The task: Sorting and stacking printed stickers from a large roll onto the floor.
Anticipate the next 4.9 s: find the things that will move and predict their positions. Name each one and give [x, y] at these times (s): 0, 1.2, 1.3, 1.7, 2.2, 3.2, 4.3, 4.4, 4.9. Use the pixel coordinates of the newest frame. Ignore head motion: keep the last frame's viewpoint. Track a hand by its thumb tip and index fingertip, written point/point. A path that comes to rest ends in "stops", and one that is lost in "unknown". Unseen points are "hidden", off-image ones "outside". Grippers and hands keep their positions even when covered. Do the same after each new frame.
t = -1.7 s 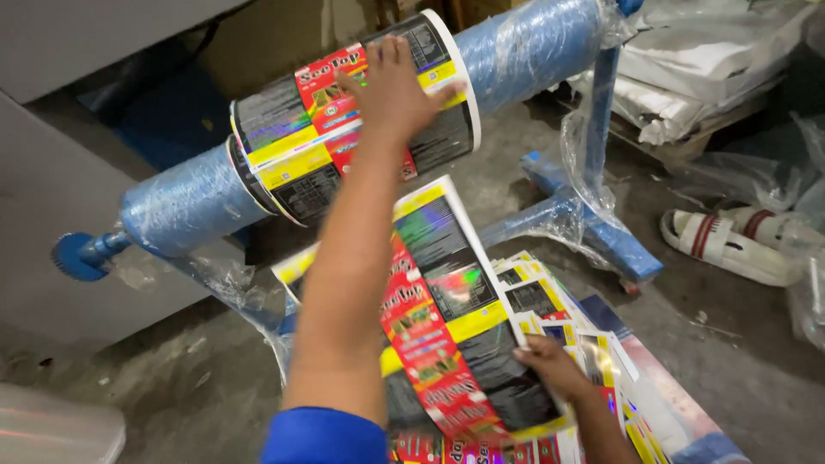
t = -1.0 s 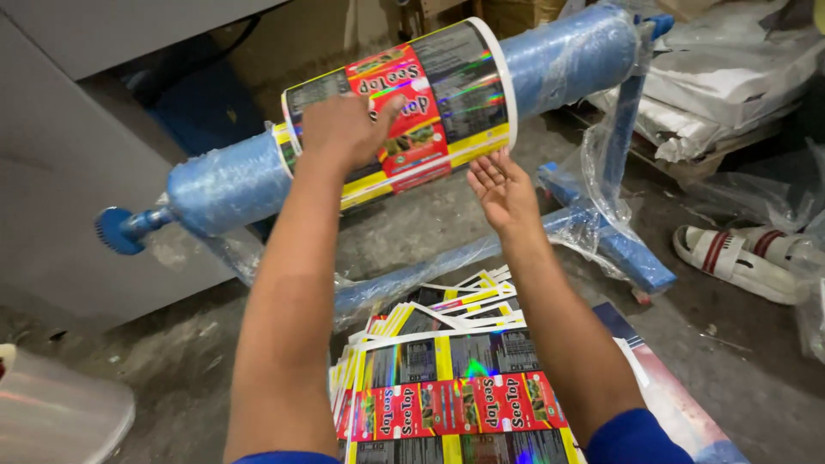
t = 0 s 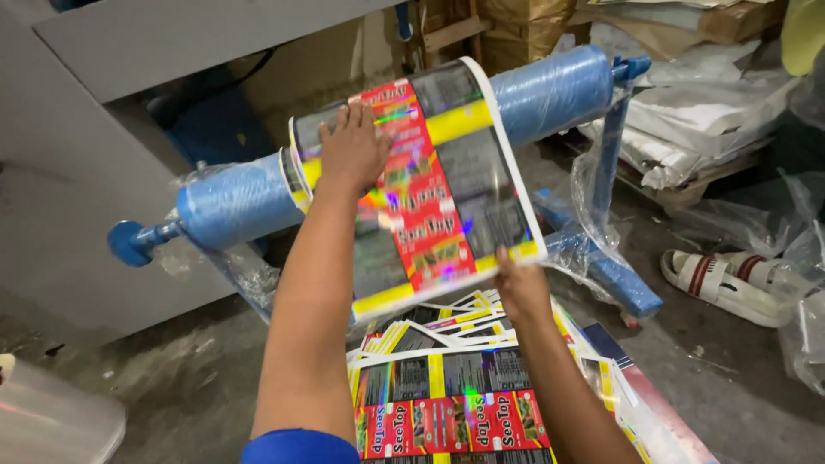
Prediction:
printed SeeTop sticker sheet: [415, 193] [460, 298] [458, 292] [454, 280] [467, 378] [500, 429] stops
printed SeeTop sticker sheet: hidden hidden hidden hidden hidden [424, 196] [476, 291] [472, 275] [441, 298]
left hand: [391, 133]/[364, 102] [449, 117]/[413, 89] [477, 120]/[433, 74] [490, 124]/[432, 77] [447, 99]/[407, 86] [401, 121]/[373, 98] [473, 113]/[434, 82] [492, 116]/[446, 72] [493, 127]/[442, 77]
right hand: [503, 252]/[504, 249] [563, 342]/[552, 331] [547, 344]/[538, 341] [523, 328]/[517, 329] [544, 379]/[536, 369] [532, 290]/[527, 285] [551, 340]/[545, 336] [540, 337]/[538, 339] [511, 360]/[509, 360]

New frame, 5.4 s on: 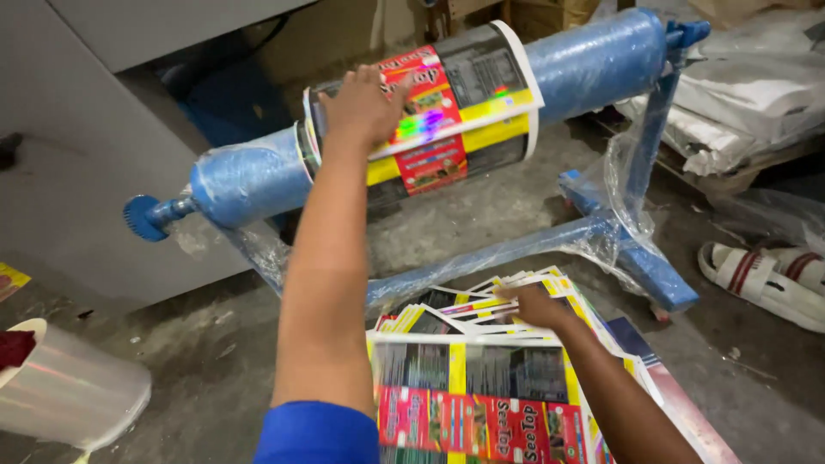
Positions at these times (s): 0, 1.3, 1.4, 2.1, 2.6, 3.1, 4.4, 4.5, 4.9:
sticker roll on blue roller: [419, 119] [404, 98] [405, 95] [410, 109] [410, 117] [418, 118] [408, 101] [410, 88] [413, 108]
printed SeeTop sticker sheet: [425, 90] [458, 275] [470, 271] [460, 263] [438, 320] [453, 401] stops
printed SeeTop sticker sheet: hidden hidden hidden hidden hidden [436, 88] [461, 280] [466, 281] [466, 300]
left hand: [405, 84]/[367, 66] [393, 81]/[372, 59] [393, 81]/[372, 61] [518, 95]/[467, 38] [514, 96]/[463, 39] [413, 88]/[371, 72] [400, 86]/[377, 66] [402, 84]/[378, 68] [475, 92]/[436, 64]
right hand: [504, 307]/[496, 289] [570, 322]/[561, 314] [617, 328]/[609, 322] [541, 314]/[534, 312] [523, 366]/[520, 357] [529, 231]/[520, 237] [587, 341]/[580, 333] [658, 354]/[636, 328] [583, 367]/[571, 357]

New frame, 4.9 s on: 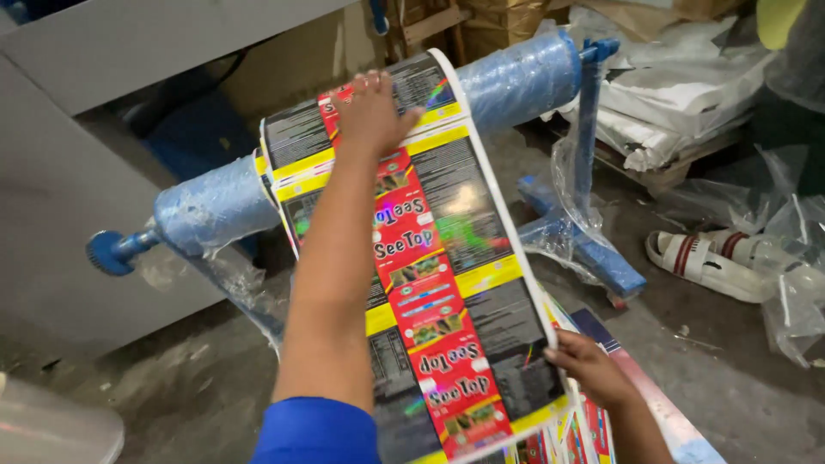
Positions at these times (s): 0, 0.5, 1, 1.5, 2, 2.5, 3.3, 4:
printed SeeTop sticker sheet: [425, 299] [426, 269] [450, 394] [402, 405] [402, 405] [402, 405] [402, 405] hidden
printed SeeTop sticker sheet: hidden hidden [370, 107] [373, 137] [399, 213] [427, 283] [434, 278] [435, 404]
left hand: [417, 110]/[381, 88] [461, 124]/[394, 74] [375, 99]/[329, 87] [372, 148]/[328, 122] [357, 109]/[327, 86] [355, 108]/[329, 87] [466, 121]/[404, 68] [386, 92]/[343, 81]
right hand: [548, 354]/[537, 346] [509, 332]/[503, 331] [516, 370]/[510, 358] [491, 162]/[482, 161] [539, 298]/[536, 296] [526, 325]/[517, 310] [519, 326]/[519, 329] [512, 379]/[505, 361]

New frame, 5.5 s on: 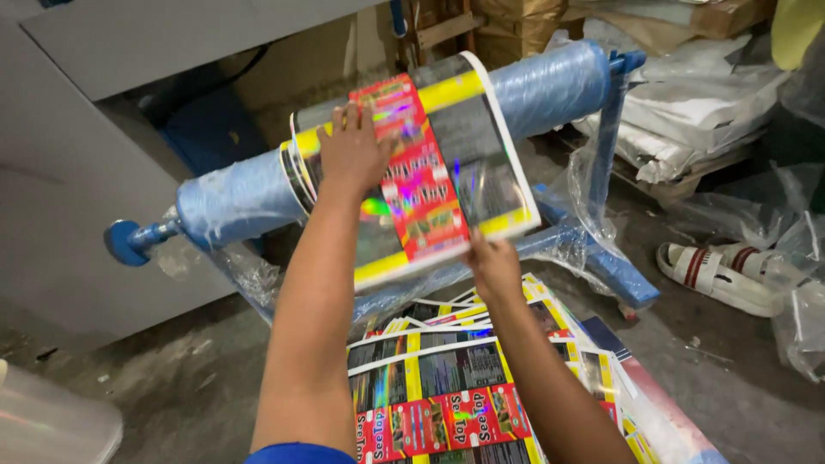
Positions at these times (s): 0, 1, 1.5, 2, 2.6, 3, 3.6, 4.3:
sticker roll on blue roller: [393, 144] [392, 112] [392, 132] [397, 131] [401, 144] [400, 142] [392, 132] [396, 142]
printed SeeTop sticker sheet: [412, 174] [456, 244] [458, 282] [442, 284] [453, 433] [453, 433] [453, 433] hidden
printed SeeTop sticker sheet: hidden hidden hidden hidden [406, 115] [413, 151] [445, 263] [497, 349]
left hand: [395, 135]/[366, 108] [381, 109]/[359, 120] [488, 116]/[444, 71] [492, 121]/[448, 78] [398, 100]/[361, 95] [408, 137]/[374, 117] [389, 118]/[356, 99] [397, 121]/[358, 104]
right hand: [478, 231]/[474, 234] [643, 301]/[625, 297] [549, 341]/[538, 339] [518, 354]/[521, 361] [484, 309]/[478, 296] [505, 188]/[503, 185] [558, 302]/[533, 289] [628, 376]/[612, 357]

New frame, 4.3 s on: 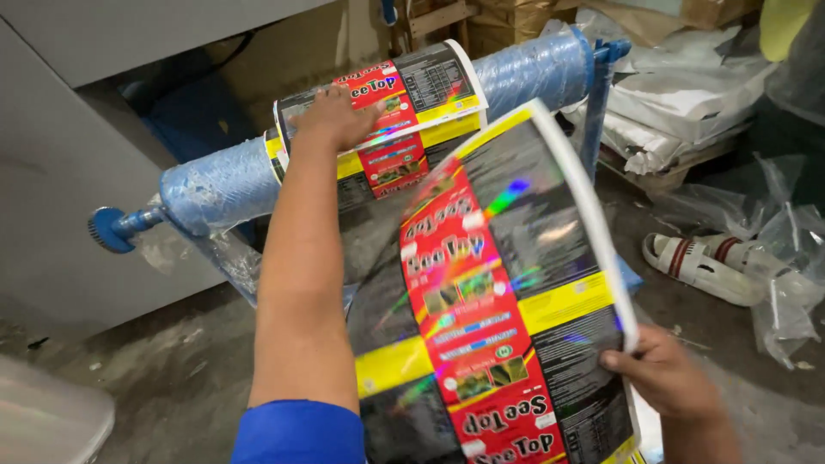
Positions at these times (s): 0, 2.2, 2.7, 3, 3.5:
sticker roll on blue roller: [380, 126] hidden [382, 123] [372, 97] [386, 89]
printed SeeTop sticker sheet: [474, 335] [455, 402] [455, 402] [455, 402] hidden
printed SeeTop sticker sheet: [384, 93] hidden [417, 218] [420, 244] [452, 262]

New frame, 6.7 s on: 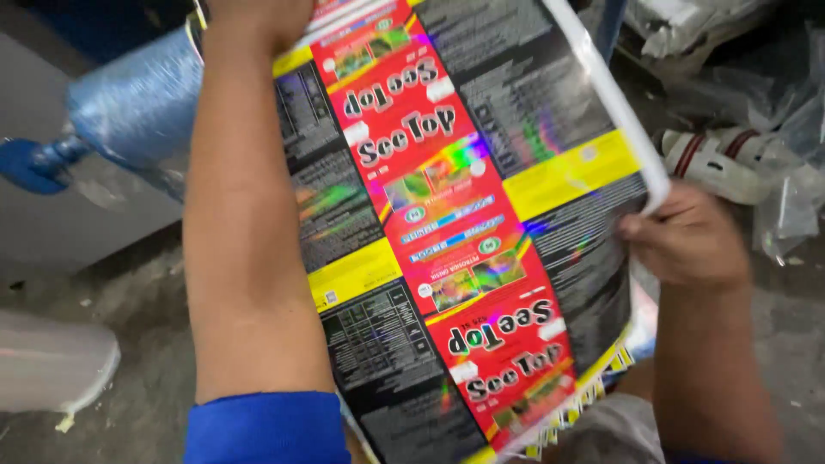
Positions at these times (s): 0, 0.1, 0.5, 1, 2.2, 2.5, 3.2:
sticker roll on blue roller: hidden hidden [327, 16] [329, 22] [338, 18] outside outside
printed SeeTop sticker sheet: [449, 229] [440, 242] [416, 203] [404, 257] [436, 371] [436, 371] hidden
printed SeeTop sticker sheet: hidden hidden hidden hidden [374, 101] [399, 162] [436, 214]
right hand: [612, 224]/[602, 210] [577, 243]/[569, 237] [495, 229]/[487, 227] [476, 280]/[474, 273] [520, 221]/[515, 213] [502, 213]/[496, 199] [640, 317]/[626, 303]

